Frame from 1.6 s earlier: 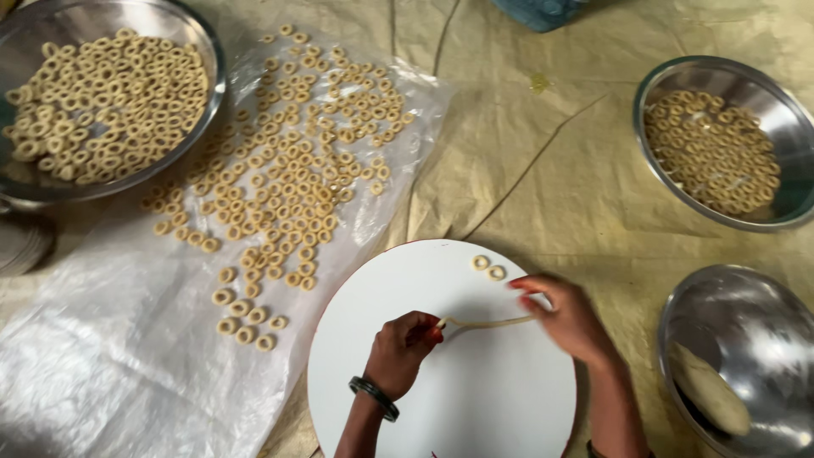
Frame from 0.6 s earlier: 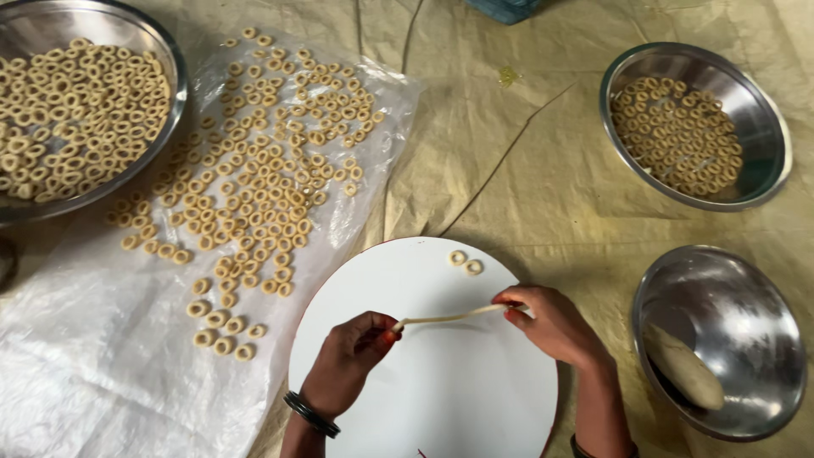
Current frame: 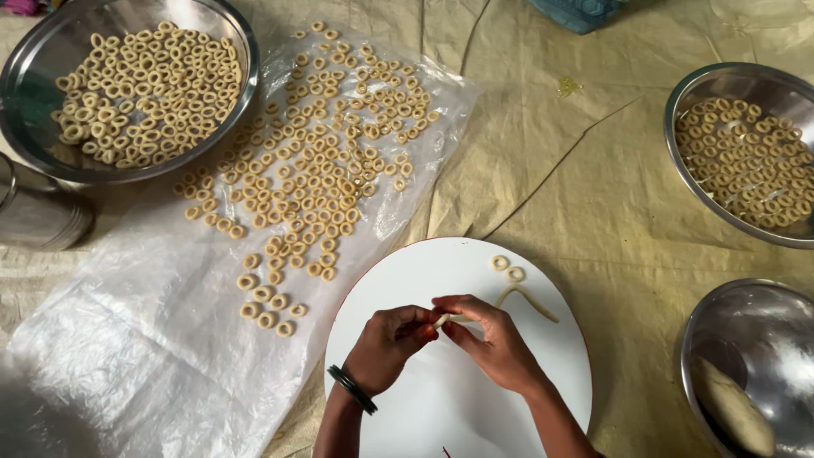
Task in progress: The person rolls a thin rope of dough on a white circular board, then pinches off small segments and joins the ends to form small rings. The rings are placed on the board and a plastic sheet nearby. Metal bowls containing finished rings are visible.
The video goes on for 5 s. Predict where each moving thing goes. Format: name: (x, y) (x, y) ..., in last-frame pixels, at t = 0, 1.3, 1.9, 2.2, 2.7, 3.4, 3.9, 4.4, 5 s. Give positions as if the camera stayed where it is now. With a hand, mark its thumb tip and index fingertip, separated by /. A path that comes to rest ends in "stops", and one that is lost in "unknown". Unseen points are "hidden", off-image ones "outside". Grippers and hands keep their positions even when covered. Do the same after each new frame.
thin dough rope: (504, 295) (462, 319) (471, 319) (472, 331) (461, 329) (454, 329) (457, 331) (457, 332) (466, 334)
left hand: (432, 332)/(437, 326) (355, 334)/(359, 322) (316, 318)/(294, 285) (310, 321)/(286, 283) (305, 320)/(285, 283) (311, 325)/(289, 282) (305, 318)/(285, 284) stops
right hand: (445, 326)/(436, 305) (545, 306)/(543, 297) (423, 319)/(432, 273) (355, 309)/(354, 261) (347, 315)/(342, 272) (329, 307)/(333, 264) (337, 325)/(334, 282) (332, 317)/(333, 272) (380, 279)/(386, 235)

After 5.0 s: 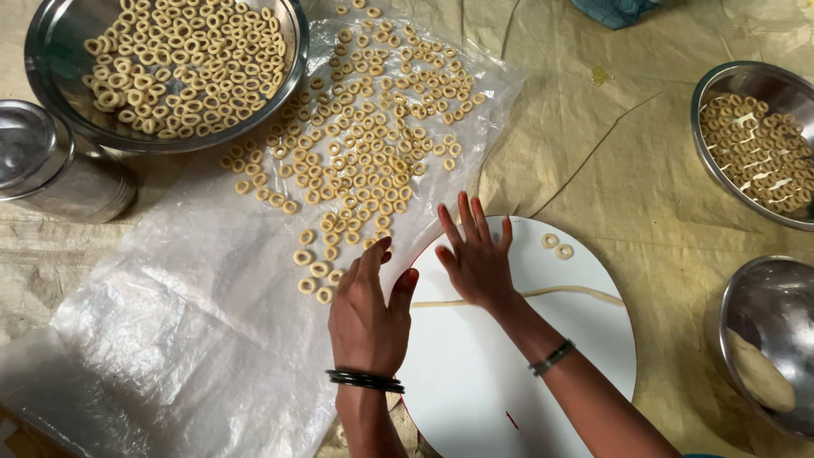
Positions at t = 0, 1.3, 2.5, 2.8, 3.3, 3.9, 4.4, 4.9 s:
thin dough rope: (524, 294) (526, 299) (517, 299) (520, 295) (564, 294) (582, 291) (589, 288) (591, 286)
left hand: (410, 273)/(383, 241) (411, 273)/(384, 243) (421, 283)/(396, 245) (424, 281)/(405, 253) (486, 311)/(494, 306) (497, 293)/(505, 288) (498, 283)/(504, 279) (512, 285)/(517, 271)
right hand: (436, 248)/(442, 206) (438, 292)/(438, 248) (477, 293)/(482, 257) (435, 311)/(437, 302) (511, 306)/(503, 302) (509, 302)/(500, 285) (516, 296)/(504, 292) (520, 298)/(506, 291)

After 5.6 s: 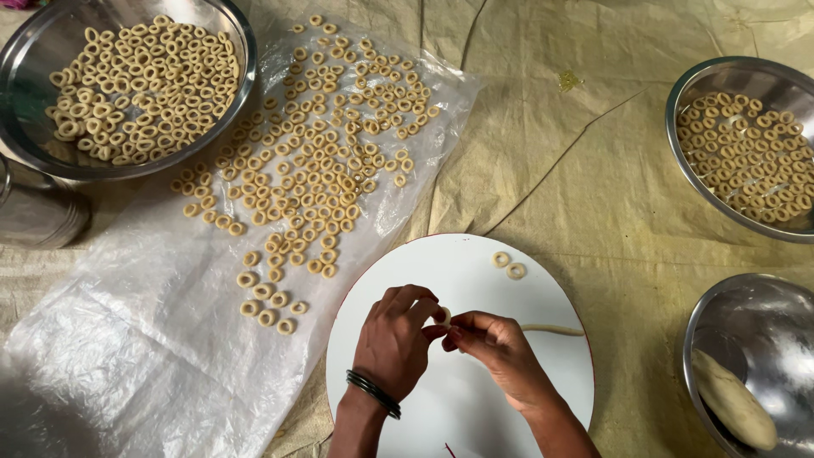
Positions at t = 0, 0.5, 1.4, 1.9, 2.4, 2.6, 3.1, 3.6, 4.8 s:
thin dough rope: (527, 327) (512, 329) (495, 333) (494, 334) (493, 332) (494, 332) (527, 326) stops
small dough ring: (443, 314) (423, 283) (402, 293) (401, 287) (397, 288) (397, 289) (447, 305) (449, 307) (532, 286)
left hand: (439, 326)/(436, 320) (416, 295)/(427, 284) (411, 303)/(414, 291) (400, 297)/(409, 292) (411, 307)/(409, 297) (408, 306)/(408, 299) (448, 320)/(442, 312) (438, 302)/(445, 308) (397, 292)/(399, 283)
right hand: (454, 333)/(444, 333) (439, 326)/(437, 312) (421, 344)/(415, 332) (422, 345)/(416, 330) (423, 344)/(418, 329) (424, 342)/(417, 328) (457, 317)/(442, 296) (455, 319)/(448, 309) (544, 289)/(539, 273)

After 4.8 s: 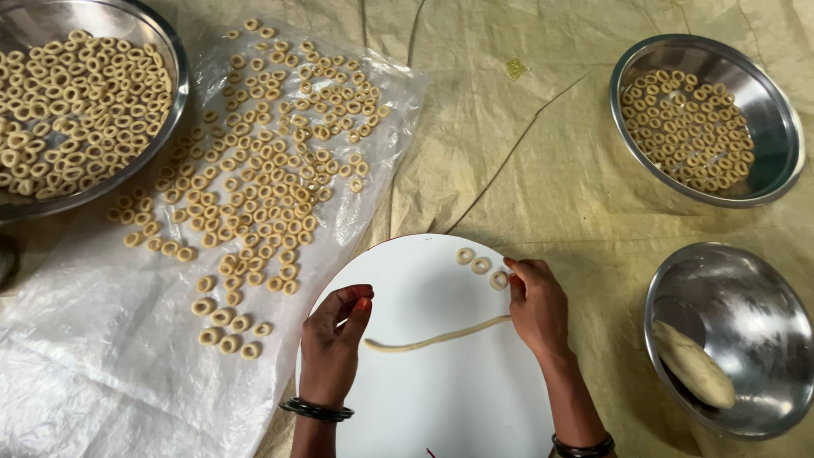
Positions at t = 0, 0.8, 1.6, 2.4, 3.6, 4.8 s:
thin dough rope: (448, 337) (468, 322) (472, 302) (510, 319) (509, 319) (467, 326)
small dough ring: hidden hidden hidden hidden (422, 314) (383, 296)
left hand: (364, 302)/(366, 291) (400, 327)/(407, 316) (415, 325)/(414, 325) (412, 314)/(415, 312) (407, 327)/(419, 317) (387, 306)/(390, 296)
right hand: (512, 279)/(506, 264) (431, 331)/(432, 327) (451, 304)/(449, 295) (433, 317)/(425, 310) (430, 330)/(423, 320) (398, 345)/(392, 337)

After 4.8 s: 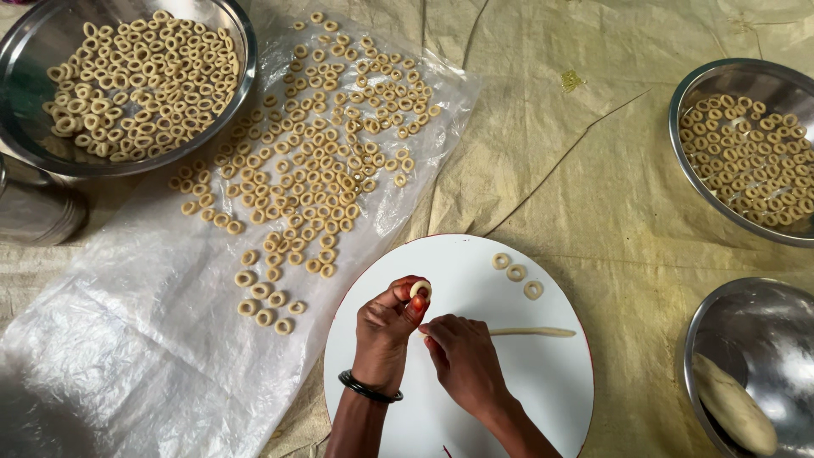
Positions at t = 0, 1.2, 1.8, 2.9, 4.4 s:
small dough ring: (421, 290) (412, 284) (411, 284) (458, 310) (486, 287)
left hand: (425, 300)/(429, 291) (416, 311)/(418, 286) (407, 327)/(417, 287) (444, 306)/(452, 308) (447, 311)/(443, 287)
right hand: (429, 341)/(423, 331) (428, 339)/(423, 331) (428, 340)/(423, 332) (477, 306)/(461, 302) (488, 290)/(490, 281)

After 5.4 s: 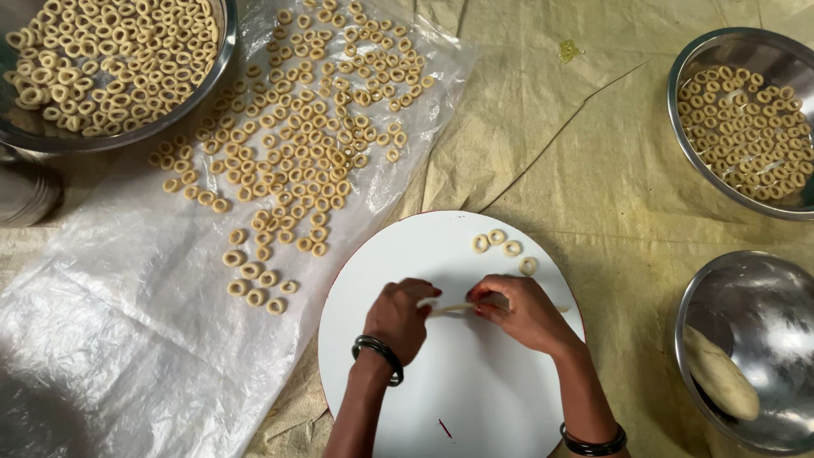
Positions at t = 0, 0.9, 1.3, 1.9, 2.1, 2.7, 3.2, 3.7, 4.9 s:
thin dough rope: (490, 308) (487, 280) (471, 293) (468, 309) (469, 310) (456, 314) (470, 320) (465, 318) (459, 316)
small dough ring: hidden hidden hidden hidden hidden (439, 298) (437, 296) (421, 268) (416, 264)
left hand: (426, 310)/(437, 296) (436, 300)/(429, 309) (426, 293)/(435, 288) (435, 288)/(442, 282) (435, 297)/(441, 280) (436, 309)/(436, 300) (433, 310)/(430, 300) (424, 285)/(426, 281) (404, 275)/(416, 281)
right hand: (473, 311)/(471, 302) (476, 286)/(469, 276) (459, 291)/(448, 286) (442, 306)/(434, 309) (448, 304)/(438, 311) (447, 319)/(440, 320) (458, 296)/(450, 309) (420, 321)/(420, 320) (418, 318)/(415, 310)

